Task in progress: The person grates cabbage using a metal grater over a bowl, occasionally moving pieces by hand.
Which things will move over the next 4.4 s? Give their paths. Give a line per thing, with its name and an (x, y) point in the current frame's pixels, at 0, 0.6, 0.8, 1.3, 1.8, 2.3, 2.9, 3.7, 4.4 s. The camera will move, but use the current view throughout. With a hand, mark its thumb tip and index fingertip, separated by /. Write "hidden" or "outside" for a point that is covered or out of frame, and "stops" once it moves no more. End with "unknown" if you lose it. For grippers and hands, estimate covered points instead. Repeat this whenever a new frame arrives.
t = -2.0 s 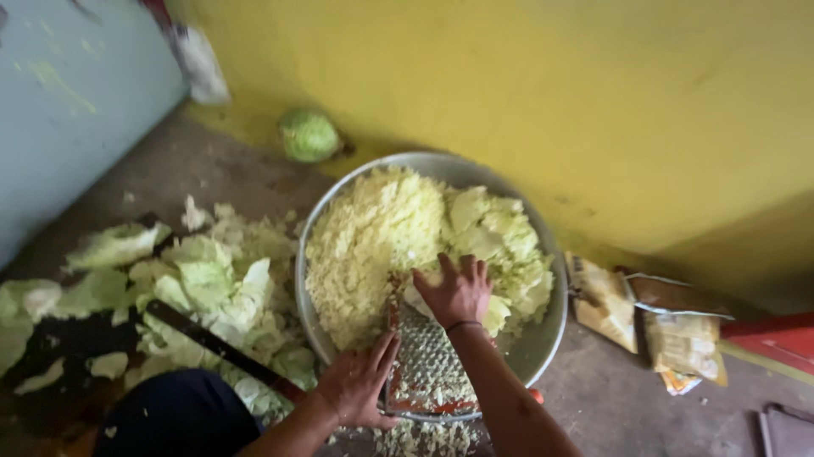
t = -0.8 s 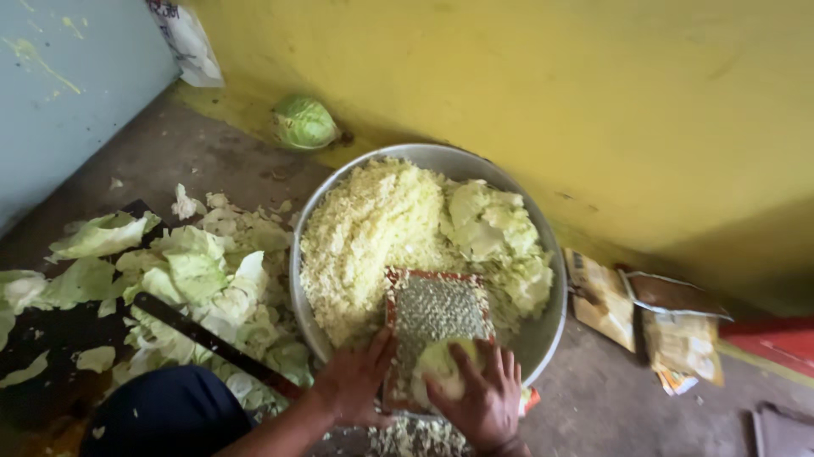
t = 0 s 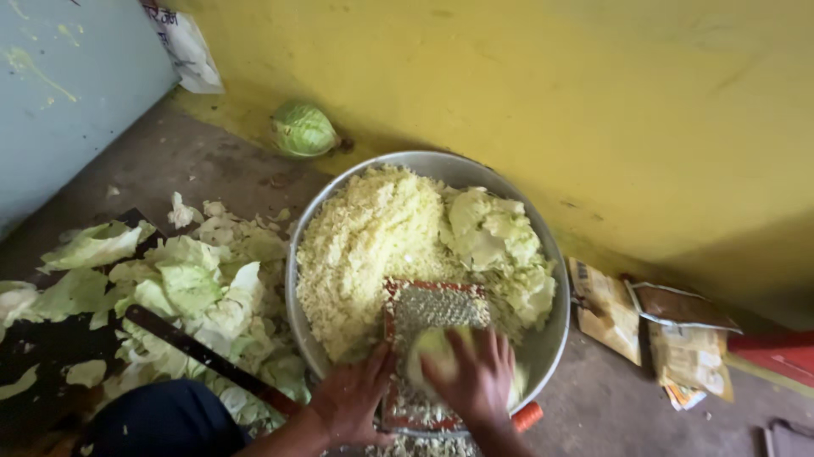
partly grated cabbage head: (452, 361) (453, 397) (436, 315) (452, 415) (432, 314) (452, 291) (455, 373) (555, 316) (491, 352)
left hand: (386, 446)/(385, 355) (388, 446)/(388, 356) (389, 438)/(388, 349) (387, 443)/(384, 353) (387, 447)/(384, 352) (389, 435)/(384, 348) (393, 447)/(389, 358) outside/(388, 359) (479, 392)/(466, 346)
right hand: (424, 354)/(447, 327) (429, 397)/(450, 366) (414, 306)/(436, 286) (428, 417)/(449, 383) (403, 297)/(425, 275) (424, 267)/(449, 258) (433, 359)/(454, 335) (594, 297)/(553, 273) (546, 319)/(505, 304)

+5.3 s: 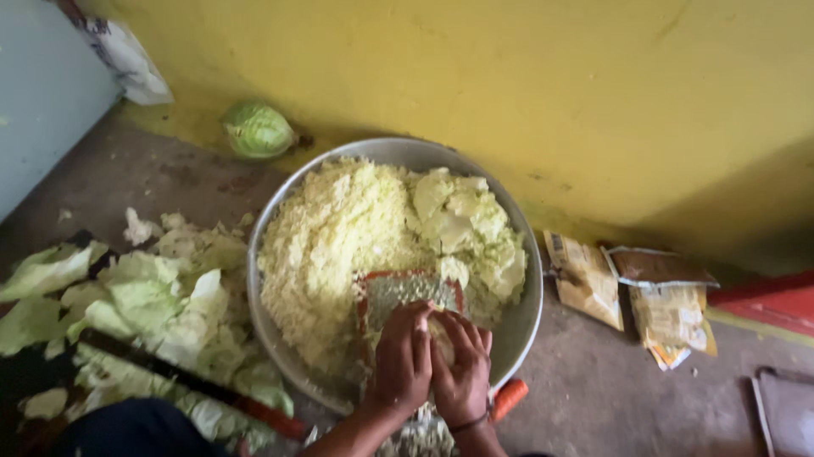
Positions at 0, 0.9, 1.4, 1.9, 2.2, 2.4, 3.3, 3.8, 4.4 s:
partly grated cabbage head: (430, 343) (440, 278) (417, 320) (431, 386) (421, 282) (430, 334) (421, 344) (424, 377) (423, 326)
left hand: (418, 324)/(425, 308) (442, 243)/(439, 253) (417, 305)/(421, 292) (429, 365)/(426, 345) (421, 246)/(423, 243) (425, 304)/(429, 294) (408, 325)/(411, 303) (404, 354)/(403, 334) (405, 296)/(406, 291)
right hand: (432, 341)/(439, 315) (448, 255)/(446, 250) (430, 316)/(427, 302) (436, 355)/(434, 342) (429, 263)/(425, 256) (435, 313)/(431, 306) (424, 343)/(425, 329) (423, 356)/(425, 355) (426, 320)/(426, 322)

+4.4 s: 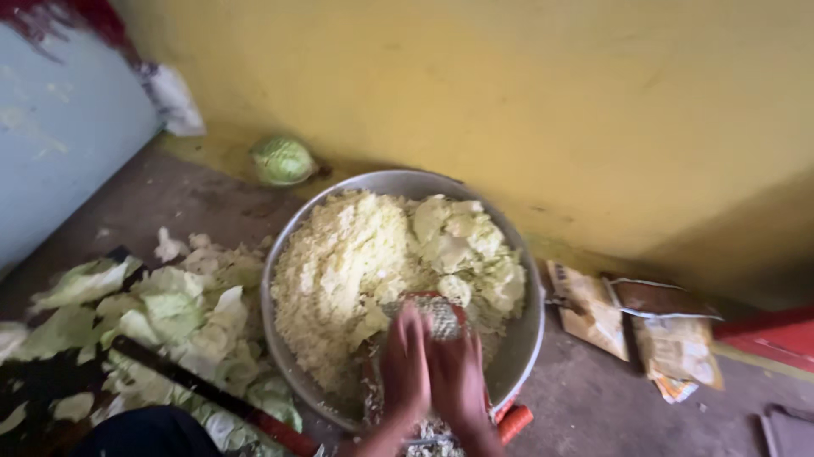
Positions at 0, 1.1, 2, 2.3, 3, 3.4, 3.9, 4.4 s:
partly grated cabbage head: (430, 355) (428, 310) (421, 332) (413, 355) (423, 387) (436, 398) (477, 384) (513, 408)
metal grater with red frame: (425, 366) (425, 366) (425, 366) (425, 366) (425, 366) (425, 366) (377, 392) (423, 389)
large metal bowl of shredded cabbage: (403, 305) (403, 305) (403, 305) (403, 305) (421, 319) (435, 322) stops
left hand: (414, 324)/(414, 320) (439, 264)/(416, 238) (368, 315)/(317, 291) (310, 406)/(265, 391) (298, 345)/(273, 310) (313, 350)/(287, 312) (320, 370)/(291, 344) (354, 416)/(361, 415)
right hand: (432, 349)/(433, 352) (427, 288)/(430, 285) (431, 311)/(427, 312) (422, 341)/(418, 343) (441, 371)/(441, 360) (453, 382)/(454, 369) (513, 381)/(507, 374) (555, 414)/(538, 404)

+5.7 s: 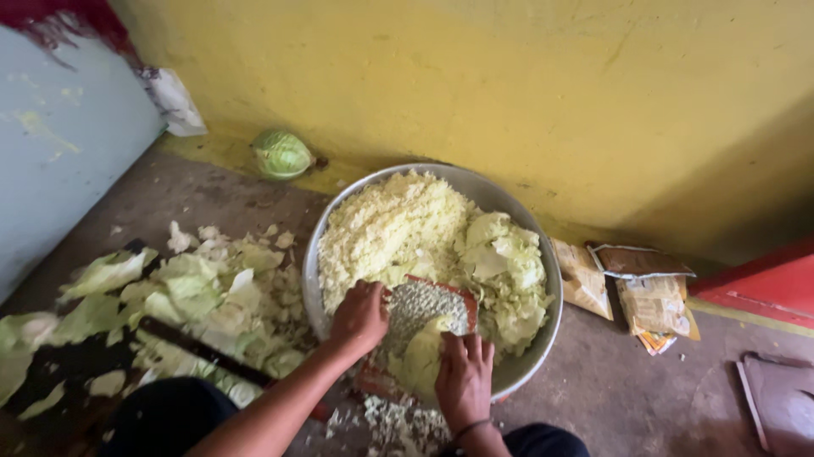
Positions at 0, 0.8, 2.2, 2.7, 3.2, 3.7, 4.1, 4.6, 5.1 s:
partly grated cabbage head: (429, 361) (439, 359) (439, 359) (461, 356) (549, 314) (550, 377) (558, 356) (566, 364) (566, 363)
metal grater with red frame: (417, 340) (417, 340) (419, 340) (429, 324) (492, 270) (469, 343) (501, 326) (515, 325) (515, 326)
left hand: (379, 309)/(379, 286) (431, 260)/(432, 256) (391, 300)/(377, 290) (400, 320)/(403, 317) (457, 230)/(471, 241) (419, 303)/(438, 308) (469, 300)/(472, 315) (368, 310)/(371, 308) (397, 269)/(397, 270)
right hand: (451, 352)/(446, 335) (477, 281)/(481, 282) (493, 350)/(498, 338) (498, 327)/(474, 333) (581, 302)/(532, 289) (578, 358)/(539, 344) (587, 360)/(542, 334) (588, 368)/(541, 339) (587, 367)/(541, 339)

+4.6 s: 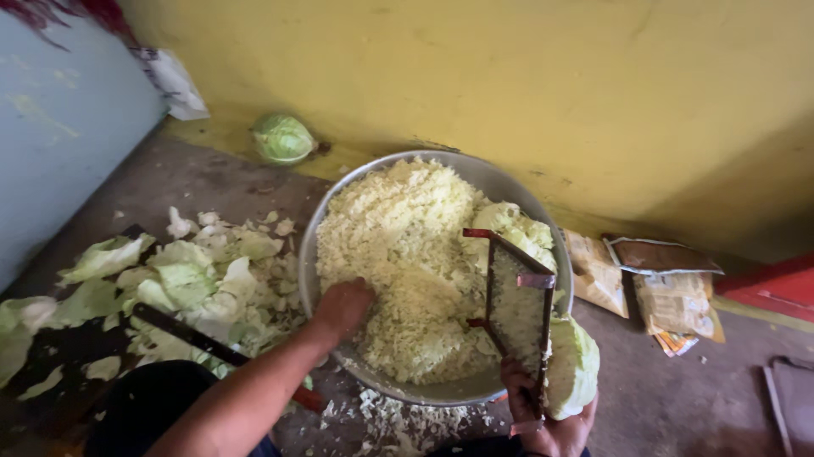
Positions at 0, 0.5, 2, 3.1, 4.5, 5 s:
partly grated cabbage head: (568, 367) (569, 367) (573, 374) (627, 369) (569, 360) (568, 361)
metal grater with red frame: (519, 320) (518, 320) (523, 324) (560, 299) (512, 318) (511, 319)
left hand: (362, 301)/(366, 299) (394, 259)/(394, 259) (473, 356)/(479, 345) (468, 307)/(470, 306) (407, 282)/(416, 269) (416, 225)/(430, 202)
right hand: (592, 374)/(542, 340) (591, 373)/(543, 339) (593, 376)/(540, 344) (639, 366)/(575, 329) (567, 337)/(538, 311) unknown

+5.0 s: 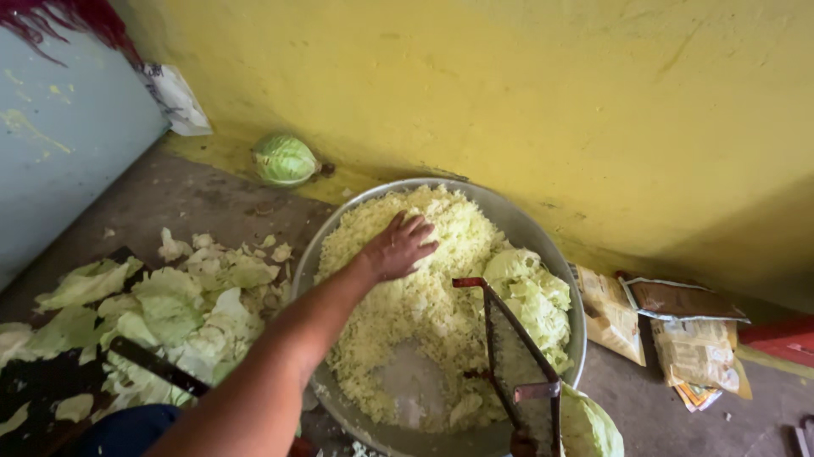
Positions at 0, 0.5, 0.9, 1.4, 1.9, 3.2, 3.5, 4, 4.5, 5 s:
partly grated cabbage head: (588, 437) (587, 437) (590, 444) (588, 451) (585, 447) (585, 451) (584, 453) stops
left hand: (420, 267)/(436, 242) (417, 321)/(422, 307) (426, 303)/(421, 301) (514, 258)/(511, 256) (443, 323)/(447, 308) (457, 338)/(455, 338) (464, 252)/(460, 243) (495, 233)/(495, 228) (464, 393)/(458, 381) (486, 422)/(492, 389)

